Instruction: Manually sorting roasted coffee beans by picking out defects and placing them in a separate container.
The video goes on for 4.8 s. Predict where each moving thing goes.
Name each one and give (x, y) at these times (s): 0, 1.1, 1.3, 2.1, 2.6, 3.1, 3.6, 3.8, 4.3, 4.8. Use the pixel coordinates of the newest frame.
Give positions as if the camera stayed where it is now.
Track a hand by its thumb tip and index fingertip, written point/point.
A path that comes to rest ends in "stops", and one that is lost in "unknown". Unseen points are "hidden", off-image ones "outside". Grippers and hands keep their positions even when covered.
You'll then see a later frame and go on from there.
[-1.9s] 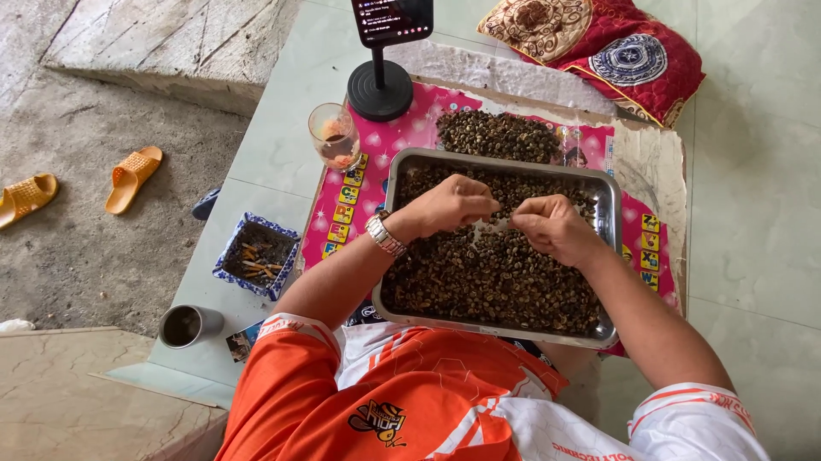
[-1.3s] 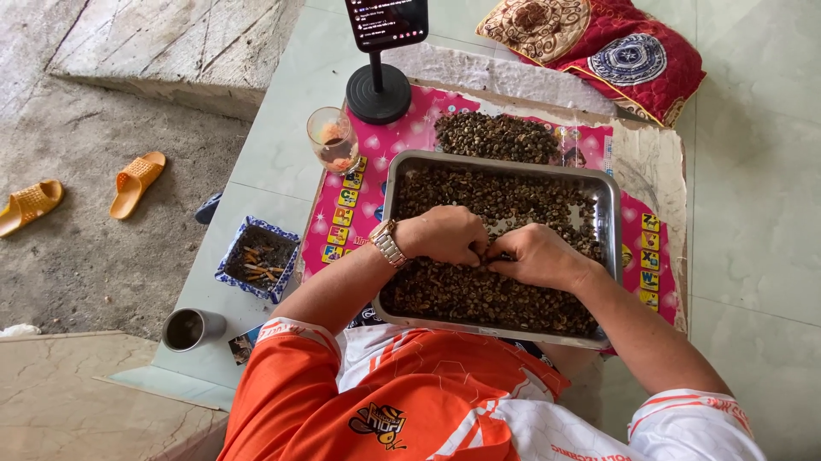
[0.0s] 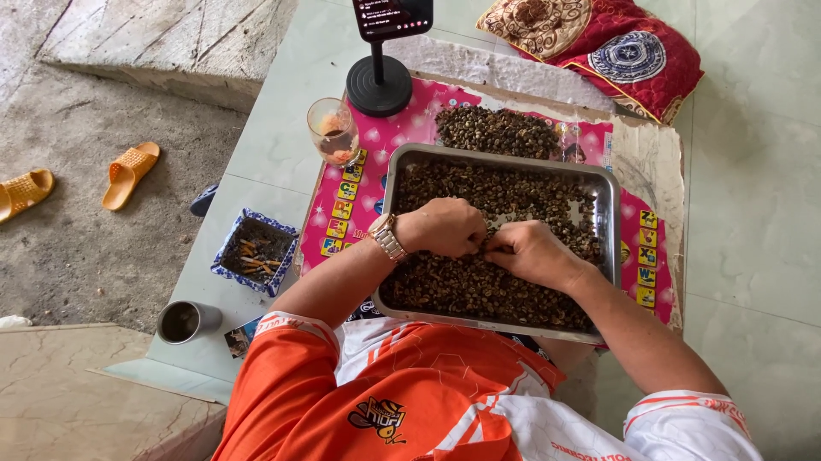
left hand: (475, 247)/(465, 248) (513, 132)/(512, 107) (455, 228)/(465, 208) (445, 278)/(455, 261) (455, 242)/(462, 243) (455, 236)/(459, 223) (444, 241)/(458, 243) (455, 233)/(461, 234) (452, 189)/(456, 204) (452, 255)/(446, 250)
right hand: (489, 255)/(487, 251) (531, 161)/(532, 138) (493, 264)/(505, 230) (505, 227)/(505, 247) (482, 270)/(483, 268) (492, 239)/(487, 230) (486, 269)/(486, 249) (487, 260)/(488, 253) (522, 209)/(508, 221) (479, 272)/(484, 260)

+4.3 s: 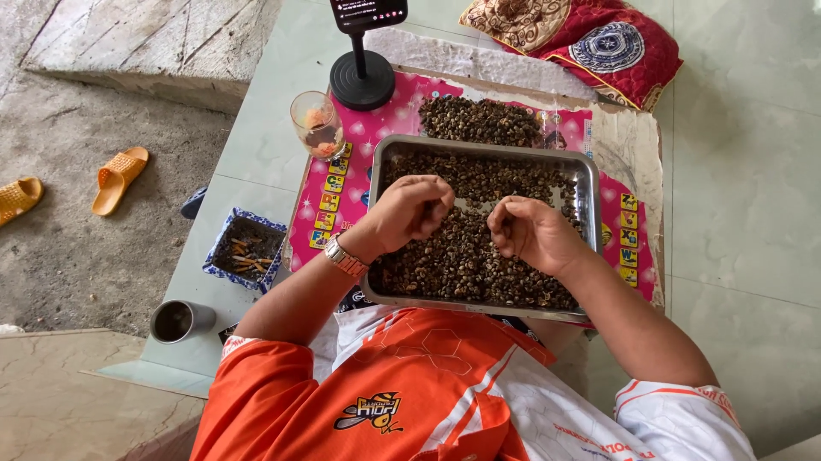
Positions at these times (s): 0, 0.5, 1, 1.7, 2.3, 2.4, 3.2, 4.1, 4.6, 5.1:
small handful of dark coffee beans: (505, 229) (511, 223) (517, 216) hidden hidden hidden hidden hidden hidden hidden
left hand: (442, 187)/(446, 201) (446, 253)/(439, 248) (444, 181)/(456, 188) (465, 142)/(463, 138) (465, 220)/(460, 221) (466, 214)/(465, 218) (468, 211)/(469, 210) (468, 233)/(461, 231) (476, 199)/(470, 182) (468, 204)/(459, 205)
right hand: (511, 205)/(499, 217) (472, 268)/(478, 257) (519, 203)/(505, 207) (486, 167)/(499, 147) (482, 223)/(485, 217) (483, 224)/(484, 219) (491, 224)/(496, 218) (495, 204)/(495, 209) (491, 203)/(493, 195) (488, 220)/(491, 216)

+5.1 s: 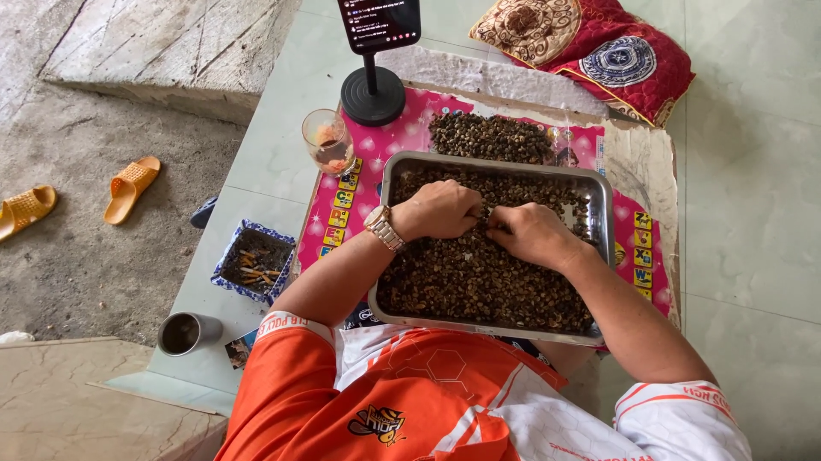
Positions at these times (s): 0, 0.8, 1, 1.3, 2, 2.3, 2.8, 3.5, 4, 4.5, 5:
left hand: (473, 216)/(464, 217) (465, 205)/(478, 213) (481, 211)/(481, 213) (473, 243)/(463, 230) (476, 213)/(474, 218) (463, 247)/(466, 233) (472, 248)/(468, 237) (465, 267)/(461, 258) (472, 227)/(472, 234) (464, 260)/(456, 259) (476, 161)/(471, 173)
right hand: (492, 232)/(496, 227) (509, 205)/(511, 214) (490, 217)/(498, 213) (489, 244)/(496, 231) (487, 253)/(490, 249) (489, 243)/(492, 240) (507, 204)/(519, 222) (499, 210)/(497, 224) (491, 248)/(495, 239) (490, 258)/(492, 260) (539, 172)/(528, 177)

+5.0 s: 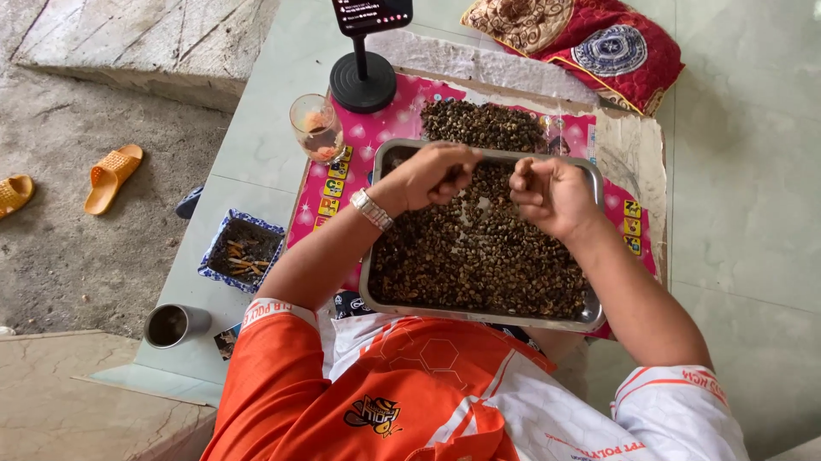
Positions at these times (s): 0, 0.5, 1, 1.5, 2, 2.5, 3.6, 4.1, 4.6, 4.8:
left hand: (473, 153)/(467, 166) (490, 70)/(495, 84) (437, 243)/(439, 212) (466, 246)/(466, 249) (478, 224)/(481, 227) (472, 246)/(476, 236) (464, 252)/(461, 251) (463, 261)/(450, 257) (471, 248)/(465, 247) (468, 210)/(472, 221)
right hand: (536, 165)/(524, 170) (530, 92)/(514, 96) (484, 251)/(503, 220) (488, 257)/(484, 256) (492, 232)/(485, 226) (488, 255)/(489, 231) (488, 247)/(492, 246) (484, 260)/(486, 253) (484, 250)/(486, 247) (505, 233)/(502, 232)

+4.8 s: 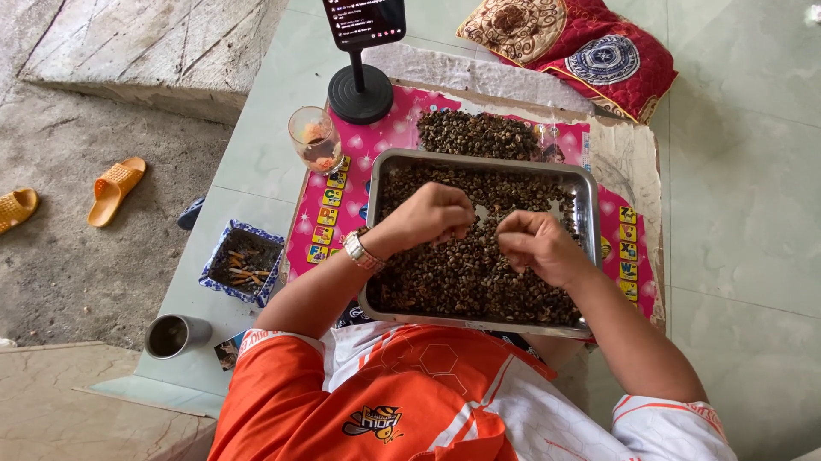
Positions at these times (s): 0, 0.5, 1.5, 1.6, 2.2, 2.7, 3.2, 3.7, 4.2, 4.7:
left hand: (466, 215)/(469, 225) (451, 273)/(450, 264) (466, 231)/(459, 248) (466, 231)/(454, 245) (462, 224)/(451, 245) (468, 65)/(479, 74) (468, 215)/(465, 207) (464, 224)/(458, 218) (463, 210)/(448, 213) (464, 211)/(450, 209)
right hand: (503, 237)/(499, 236) (474, 268)/(479, 264) (487, 254)/(498, 264) (475, 273)/(479, 260) (506, 219)/(513, 235) (524, 85)/(488, 90) (492, 222)/(496, 199) (484, 236)/(493, 212) (491, 229)/(493, 219) (496, 227)/(493, 223)

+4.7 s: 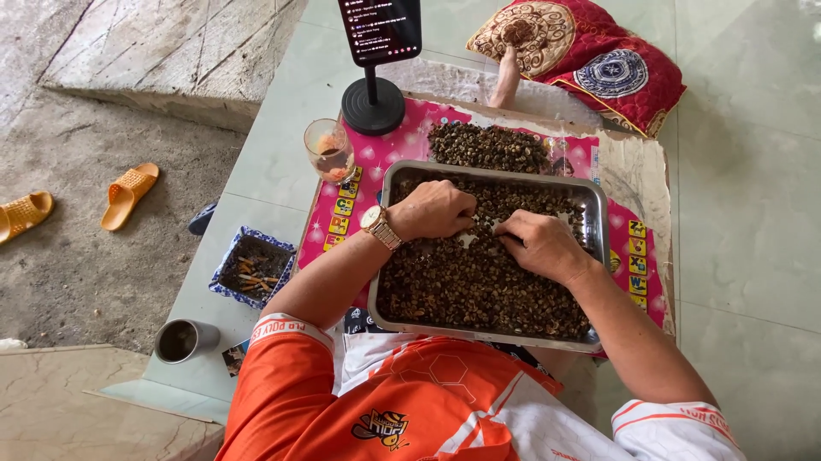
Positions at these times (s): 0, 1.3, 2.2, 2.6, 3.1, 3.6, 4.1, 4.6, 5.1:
left hand: (469, 220)/(456, 218) (467, 248)/(471, 237) (465, 259)/(467, 252) (466, 277)/(471, 254) (480, 232)/(475, 237) (466, 213)/(471, 220) (463, 258)/(453, 253) (476, 219)/(465, 231) (463, 265)/(461, 258)
right hand: (502, 237)/(498, 233) (520, 220)/(510, 217) (488, 258)/(490, 247) (498, 244)/(503, 248) (503, 234)/(496, 238) (489, 253)/(492, 246) (487, 256)/(492, 251) (485, 261)/(488, 256) (525, 209)/(521, 219)

